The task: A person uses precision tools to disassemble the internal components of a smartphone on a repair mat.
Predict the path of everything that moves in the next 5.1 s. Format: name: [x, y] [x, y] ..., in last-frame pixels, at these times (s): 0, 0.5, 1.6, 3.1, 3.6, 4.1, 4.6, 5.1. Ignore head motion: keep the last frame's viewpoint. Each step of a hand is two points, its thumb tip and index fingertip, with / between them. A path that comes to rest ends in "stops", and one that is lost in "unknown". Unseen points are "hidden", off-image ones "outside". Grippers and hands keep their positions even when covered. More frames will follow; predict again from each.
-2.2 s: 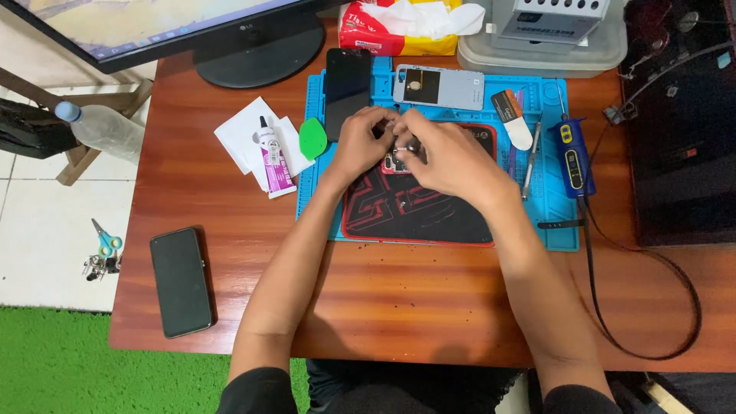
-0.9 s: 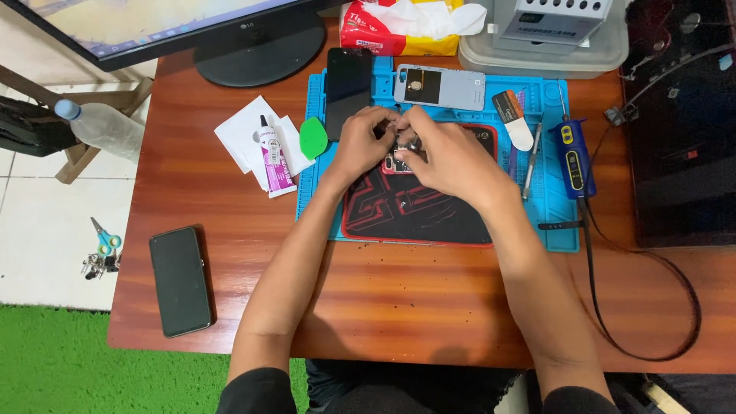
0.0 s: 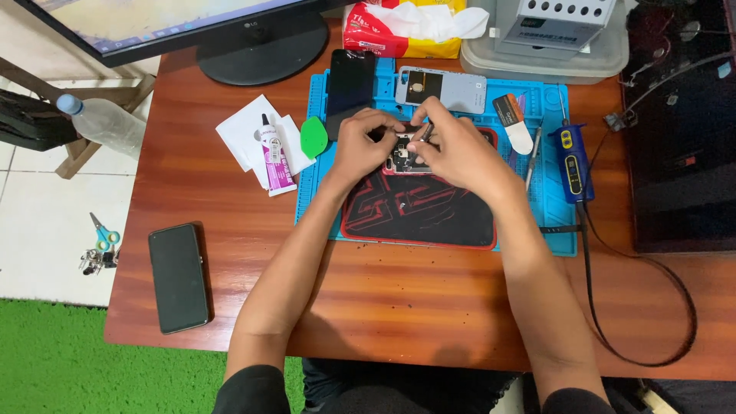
silver precision screwdriver: [422, 133] [445, 115] [454, 101] [448, 107] [446, 110] [416, 133] [413, 135] [407, 144]
left hand: [393, 128]/[406, 127] [411, 133]/[417, 126] [409, 127]/[411, 128] [409, 129]/[410, 132] [413, 133]/[414, 129] [380, 98]/[394, 107] stops
right hand: [421, 150]/[415, 127] [440, 115]/[446, 98] [449, 95]/[465, 76] [442, 102]/[454, 82] [439, 101]/[453, 84] [406, 145]/[400, 118] [404, 148]/[396, 123] [397, 159]/[391, 136]

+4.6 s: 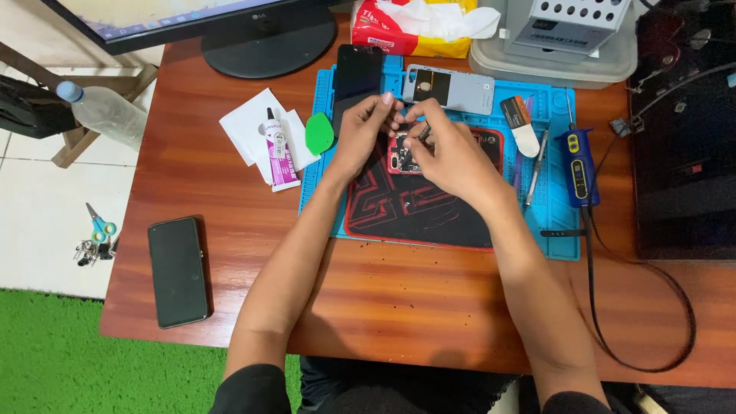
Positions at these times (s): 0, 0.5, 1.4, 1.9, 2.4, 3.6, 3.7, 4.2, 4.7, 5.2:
silver precision screwdriver: [423, 133] [416, 143] stops

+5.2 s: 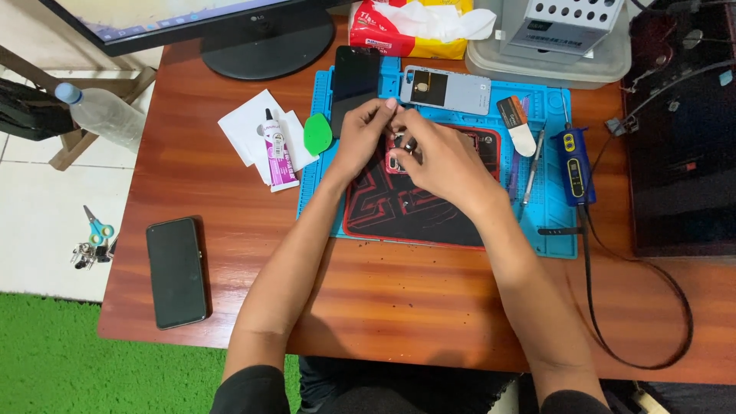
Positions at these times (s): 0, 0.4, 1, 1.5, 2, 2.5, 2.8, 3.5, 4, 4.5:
silver precision screwdriver: [409, 144] [410, 142] [413, 140] [466, 105] [465, 105] [464, 105] [464, 105] [459, 109] [452, 114] [442, 119]
left hand: [393, 101]/[403, 115] [393, 100]/[403, 114] [393, 100]/[403, 115] [404, 116]/[410, 119] [417, 133]/[419, 131] [416, 133]/[420, 131] [418, 133]/[418, 132] [420, 136]/[417, 137] [420, 140]/[418, 138] [397, 125]/[400, 113]
right hand: [399, 152]/[391, 126] [402, 150]/[393, 129] [402, 154]/[395, 128] [451, 99]/[463, 82] [460, 89]/[476, 77] [459, 89]/[474, 78] [459, 89]/[474, 77] [453, 95]/[467, 80] [445, 107]/[455, 88] [430, 121]/[436, 96]

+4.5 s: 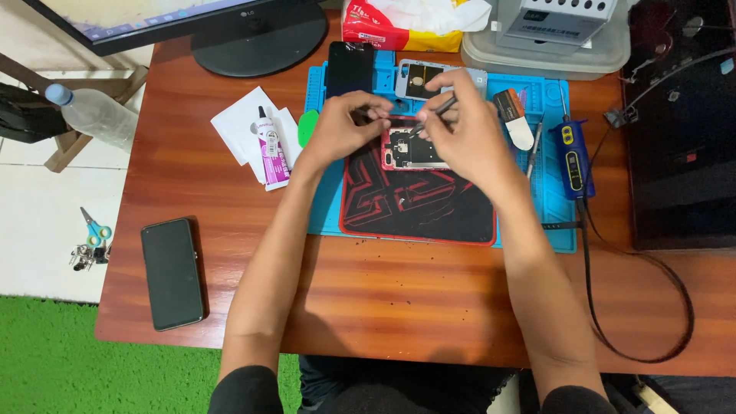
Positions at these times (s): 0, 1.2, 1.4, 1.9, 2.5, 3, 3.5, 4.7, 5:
silver precision screwdriver: [436, 114] [404, 139] [404, 139] [405, 139] [404, 137] [414, 131] [432, 112] [443, 104] [454, 98]
left hand: [391, 122]/[393, 108] [388, 149]/[388, 127] [389, 148]/[388, 128] [387, 149]/[390, 128] [387, 149]/[392, 131] [384, 160]/[389, 153] [382, 142]/[383, 122] [396, 119]/[400, 123] [403, 121]/[407, 118]
right hand: [424, 116]/[429, 91] [397, 154]/[386, 129] [396, 157]/[388, 128] [396, 156]/[392, 131] [396, 149]/[395, 131] [410, 145]/[400, 120] [419, 112]/[429, 87] [434, 93]/[448, 75] [446, 88]/[463, 71]

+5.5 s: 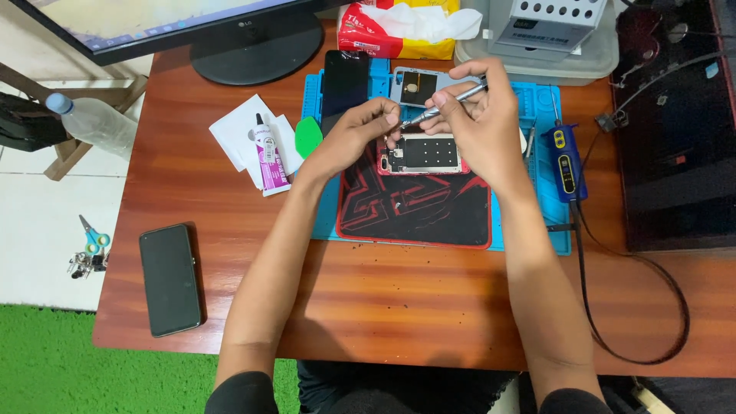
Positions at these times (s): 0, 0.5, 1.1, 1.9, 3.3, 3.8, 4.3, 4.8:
silver precision screwdriver: [445, 106] [455, 96] [450, 98] [423, 113] [409, 128] stops
opened red smartphone chassis: [423, 154] [423, 154] [423, 154] [422, 154] [430, 167] stops
left hand: [397, 117]/[395, 126] [395, 116]/[397, 127] [395, 116]/[394, 126] [390, 183]/[382, 133] [395, 192]/[388, 146] stops
right hand: [437, 95]/[450, 79] [450, 84]/[468, 70] [441, 95]/[456, 78] [412, 112]/[418, 94] [404, 133]/[402, 109] [400, 132]/[402, 109] [397, 131]/[406, 114] [397, 133]/[403, 115]

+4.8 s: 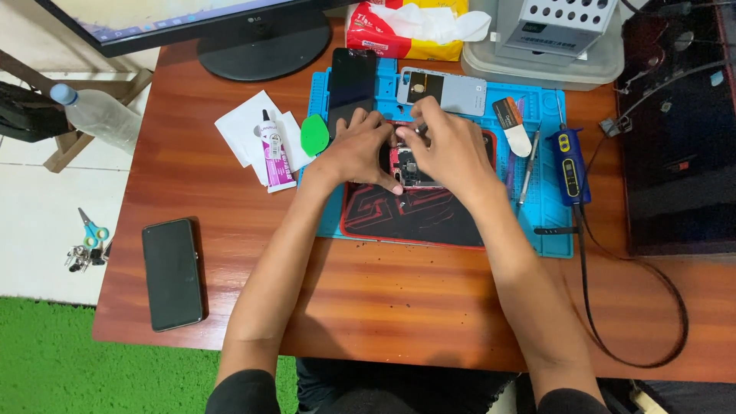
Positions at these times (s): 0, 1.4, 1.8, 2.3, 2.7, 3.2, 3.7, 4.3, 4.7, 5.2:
silver precision screwdriver: [419, 129] [423, 125] [432, 119] [456, 108] [467, 103] [468, 101] [479, 102] [495, 114] [491, 118] [487, 120]
opened red smartphone chassis: [436, 168] [436, 168] [436, 168] [437, 168] [438, 164] [439, 163] [429, 163] [425, 164] stops
left hand: [402, 196]/[392, 150] [393, 152]/[395, 146] [398, 138]/[395, 144] [410, 184]/[403, 139] [400, 194]/[403, 142] [398, 192]/[404, 141] [392, 193]/[394, 141] [402, 194]/[406, 142] [445, 187]/[447, 153] [444, 186]/[447, 154]
right hand: [406, 132]/[413, 115] [419, 124]/[417, 102] [428, 109]/[435, 91] [451, 95]/[463, 76] [460, 91]/[473, 70] [462, 91]/[474, 71] [471, 91]/[480, 71] [492, 100]/[497, 86] [488, 102]/[492, 90] [484, 104]/[487, 95]

